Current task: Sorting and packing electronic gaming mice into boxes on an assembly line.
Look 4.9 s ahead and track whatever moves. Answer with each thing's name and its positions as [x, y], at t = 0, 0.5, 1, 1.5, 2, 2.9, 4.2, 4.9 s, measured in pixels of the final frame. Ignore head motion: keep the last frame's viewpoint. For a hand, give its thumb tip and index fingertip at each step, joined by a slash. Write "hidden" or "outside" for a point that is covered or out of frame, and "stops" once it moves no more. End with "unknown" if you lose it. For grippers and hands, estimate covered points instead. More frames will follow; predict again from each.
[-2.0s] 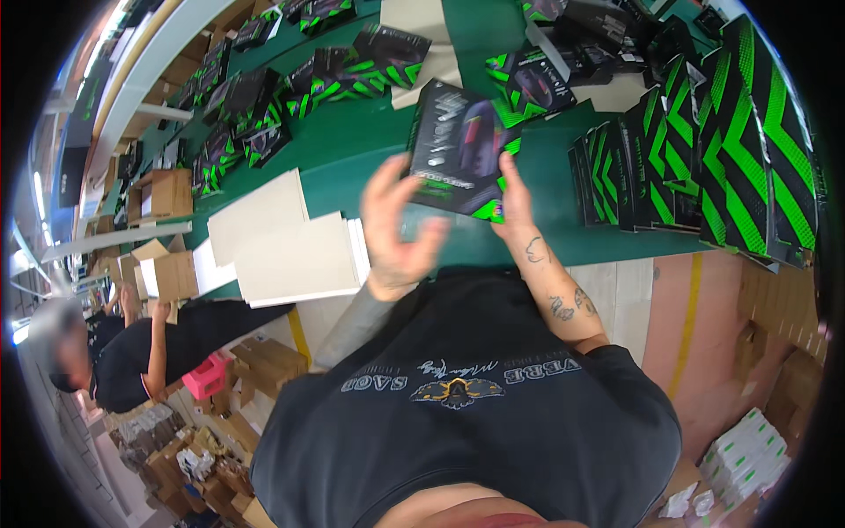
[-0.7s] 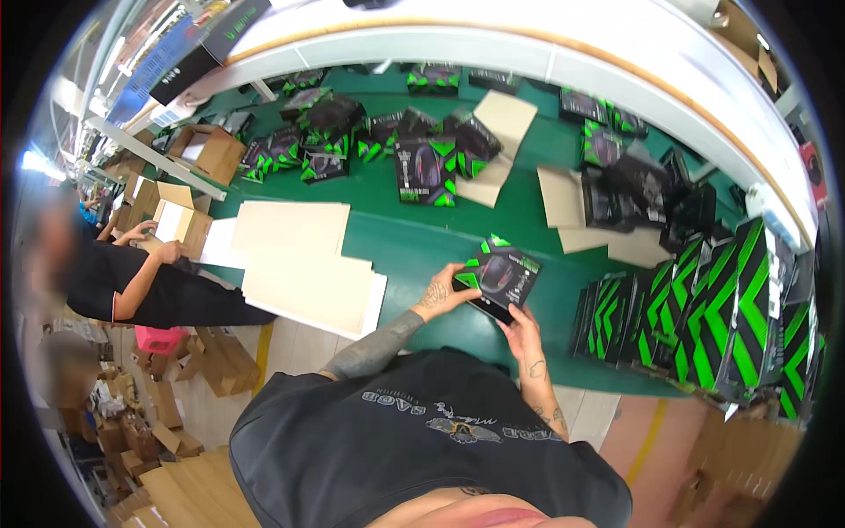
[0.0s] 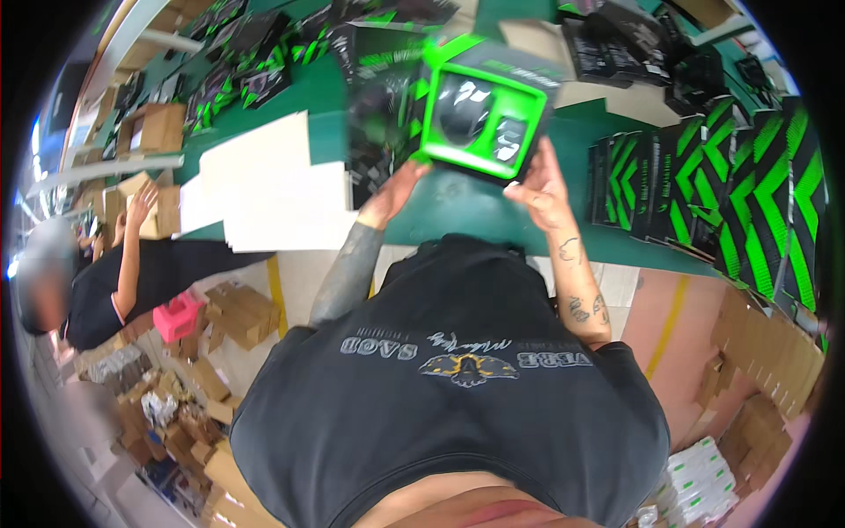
black and green gaming mouse box: [486, 112] [454, 41] stops
black and green gaming mouse box: [631, 33] [624, 13] [592, 6] [466, 127] [485, 112] outside hidden hidden
black and green gaming mouse box: hidden hidden hidden hidden hidden [588, 35] [471, 103] [420, 18]
left hand: [382, 172]/[412, 134] [444, 85]/[422, 74] [449, 144]/[443, 130] [452, 168]/[414, 106] [343, 160]/[402, 112] [445, 83]/[424, 65] [361, 189]/[395, 114] [400, 50]/[380, 40]
right hand: [506, 194]/[531, 130] [596, 44]/[628, 46] [564, 51]/[589, 39] [527, 141]/[501, 128] [532, 155]/[535, 117] [557, 70]/[587, 44] [505, 187]/[506, 134] [506, 64]/[538, 41]

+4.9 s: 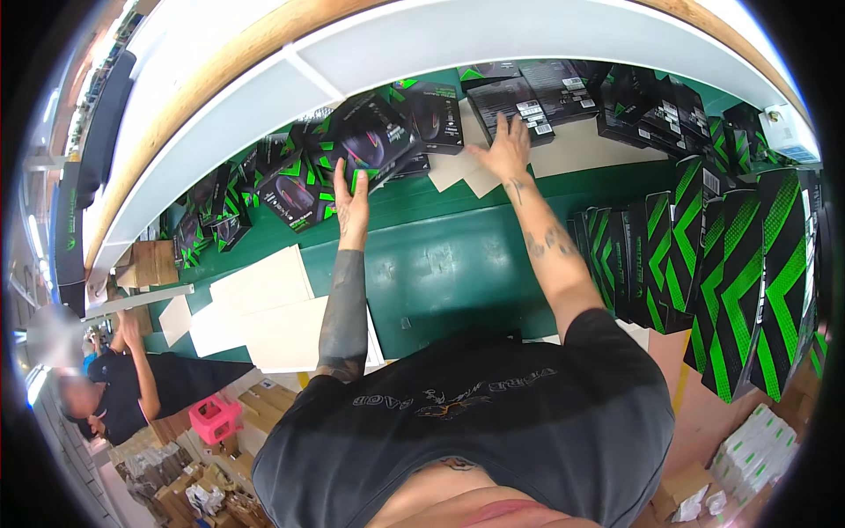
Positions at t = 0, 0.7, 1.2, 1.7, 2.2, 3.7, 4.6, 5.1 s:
black and green gaming mouse box: [374, 136] [342, 135] hidden hidden hidden hidden hidden hidden
black and green gaming mouse box: [508, 112] [534, 119] [452, 236] [445, 250] [342, 158] [303, 143] hidden hidden
black and green gaming mouse box: hidden [464, 77] [464, 77] [464, 77] [464, 77] [483, 105] [417, 413] [376, 204]
left hand: [364, 174]/[344, 162] [424, 266]/[412, 249] [453, 297]/[385, 237] [365, 344]/[383, 274] [339, 201]/[351, 190] [417, 242]/[388, 228] [364, 368]/[380, 289] [371, 214]/[371, 204]
right hand: [469, 155]/[495, 119] [565, 131]/[556, 125] [523, 252]/[498, 242] [511, 289]/[482, 252] [452, 169]/[447, 165] [519, 90]/[519, 85] [496, 325]/[534, 246] [462, 171]/[480, 151]

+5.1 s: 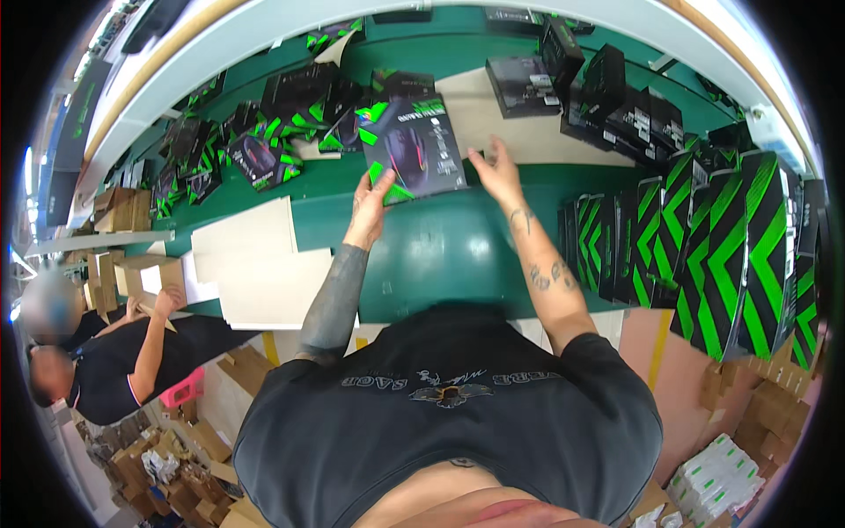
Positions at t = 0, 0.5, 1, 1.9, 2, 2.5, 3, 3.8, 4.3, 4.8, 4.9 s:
black and green gaming mouse box: [413, 148] [366, 100] [366, 100] hidden hidden hidden hidden hidden hidden hidden hidden
black and green gaming mouse box: [523, 86] [520, 96] [526, 157] [490, 222] [477, 211] [418, 91] [379, 106] hidden hidden hidden hidden
black and green gaming mouse box: hidden hidden [443, 64] [443, 64] [443, 64] [562, 89] [514, 116] [453, 204] [429, 87] [369, 109] [369, 109]
black and green gaming mouse box: hidden hidden hidden hidden hidden hidden [590, 78] [590, 78] [585, 70] [465, 194] [460, 203]
left hand: [391, 168]/[387, 162] [392, 224]/[384, 218] [452, 236]/[427, 185] [372, 280]/[393, 217] [383, 254]/[407, 223] [397, 112]/[375, 88] [458, 195]/[421, 140] [384, 247]/[397, 203] [414, 142]/[388, 125] [450, 242]/[417, 172] [443, 258]/[411, 187]
right hand: [482, 147]/[499, 135] [499, 106]/[545, 86] [571, 186]/[526, 161] [553, 233]/[496, 208] [539, 214]/[483, 197] [544, 50]/[559, 43] [530, 160]/[540, 139] [483, 261]/[494, 193] [572, 82]/[596, 95] [493, 248]/[494, 221] [489, 255]/[488, 228]

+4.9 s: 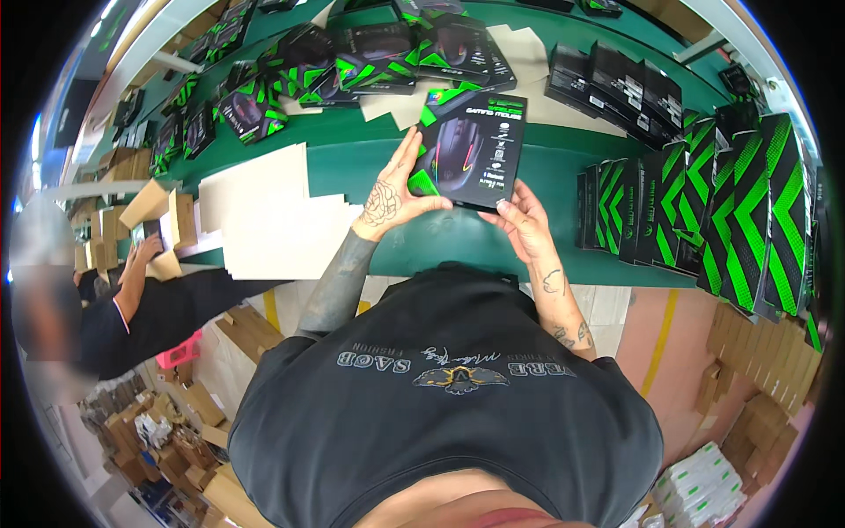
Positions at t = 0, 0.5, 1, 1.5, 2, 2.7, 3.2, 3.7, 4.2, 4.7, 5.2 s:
black and green gaming mouse box: [469, 148] [466, 136] [429, 93] [399, 41] [399, 41] hidden hidden hidden hidden hidden hidden
black and green gaming mouse box: [615, 79] [615, 79] [615, 79] [576, 73] [474, 147] [473, 149] [373, 52] [366, 39] [366, 39] hidden hidden
black and green gaming mouse box: [570, 75] [570, 75] [570, 75] [570, 75] [570, 75] [570, 75] [542, 66] [550, 49] [533, 72] [475, 156] [489, 140]
left hand: [449, 205]/[418, 131] [333, 232]/[384, 175] [396, 127]/[397, 116] [404, 147]/[401, 142] [467, 197]/[430, 134] [364, 227]/[402, 180] [363, 91]/[360, 94] [355, 179]/[350, 177] [416, 178]/[397, 151] [463, 221]/[418, 145] [362, 213]/[409, 174]
right hand: [497, 203]/[497, 178] [492, 228]/[501, 158] [531, 110]/[550, 106] [547, 108]/[577, 91] [543, 180]/[522, 163] [493, 231]/[499, 164] [489, 96]/[518, 73] [543, 73]/[559, 72] [555, 111]/[550, 102] [512, 212]/[517, 170] [497, 222]/[523, 149]

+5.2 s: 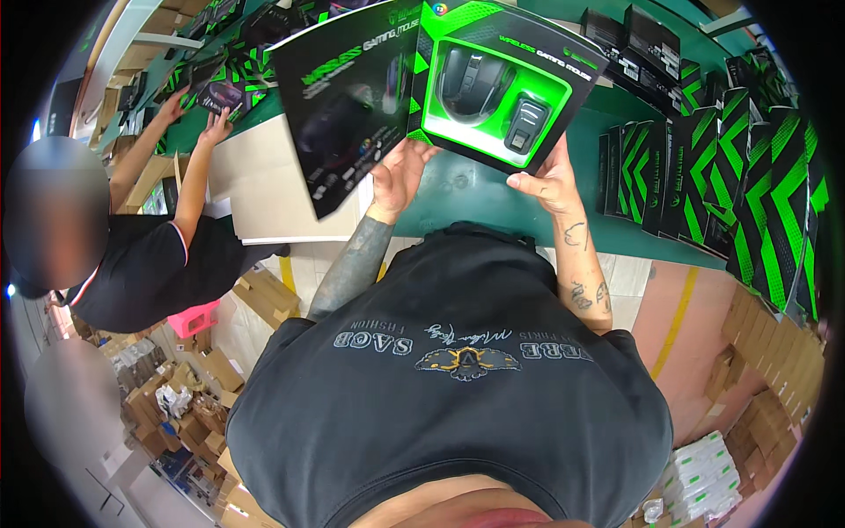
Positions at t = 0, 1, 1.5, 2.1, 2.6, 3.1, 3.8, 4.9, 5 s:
black and green gaming mouse box: [502, 92] [335, 5] [335, 5] [335, 5] [335, 5] [335, 5] hidden hidden hidden
black and green gaming mouse box: [605, 37] [597, 35] [511, 81] [499, 93] outside outside stops
black and green gaming mouse box: hidden [597, 40] [597, 40] [597, 40] [597, 40] [597, 32] [511, 90] [461, 103] [452, 57]
left hand: [365, 170]/[415, 129] [429, 142]/[423, 127] [486, 150]/[450, 89] [354, 164]/[407, 114] [439, 103]/[407, 83] [453, 146]/[432, 123] [496, 149]/[448, 88] [422, 150]/[450, 101] [427, 119]/[423, 69]
right hand: [511, 180]/[539, 103] [558, 70]/[586, 50] [557, 140]/[549, 122] [506, 182]/[516, 123] [511, 39]/[513, 32] [597, 50]/[620, 50] [567, 128]/[550, 111] [488, 148]/[493, 120] [485, 93]/[486, 74]

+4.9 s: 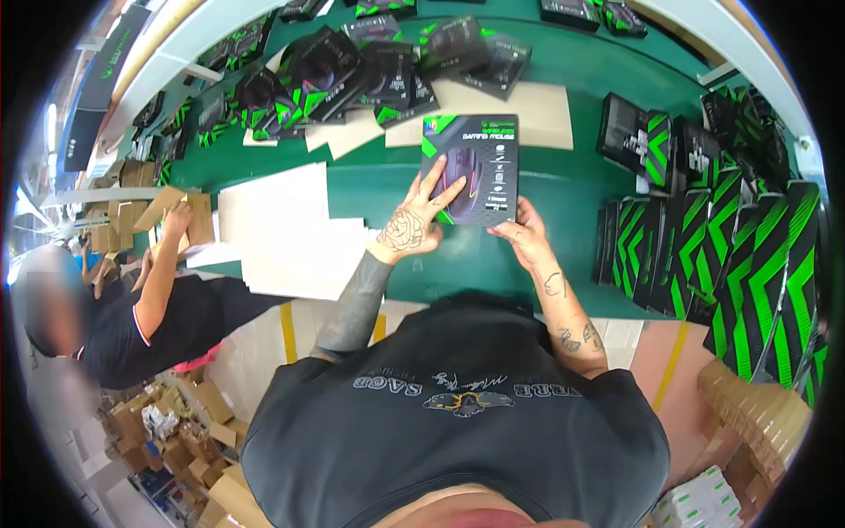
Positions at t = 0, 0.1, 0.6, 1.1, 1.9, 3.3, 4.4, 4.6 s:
black and green gaming mouse box: [470, 169] [464, 121] [450, 42] [450, 42] hidden hidden hidden hidden
black and green gaming mouse box: [695, 153] [695, 153] [695, 141] [485, 113] [450, 192] [485, 64] [485, 64] hidden
black and green gaming mouse box: [625, 132] [625, 132] [625, 132] [625, 132] hidden [584, 100] [490, 203] [507, 205]
left hand: [433, 218]/[463, 174] [441, 190]/[441, 142] [451, 211]/[441, 179] [484, 203]/[439, 140] [533, 270]/[525, 211] [461, 209]/[448, 177] [372, 224]/[393, 181] [360, 250]/[417, 178]
right hand: [495, 220]/[501, 191] [496, 166]/[497, 144] [643, 133]/[674, 133] [554, 142]/[565, 124] [538, 208]/[519, 185] [545, 118]/[604, 114] [548, 224]/[508, 202] [553, 243]/[522, 198]

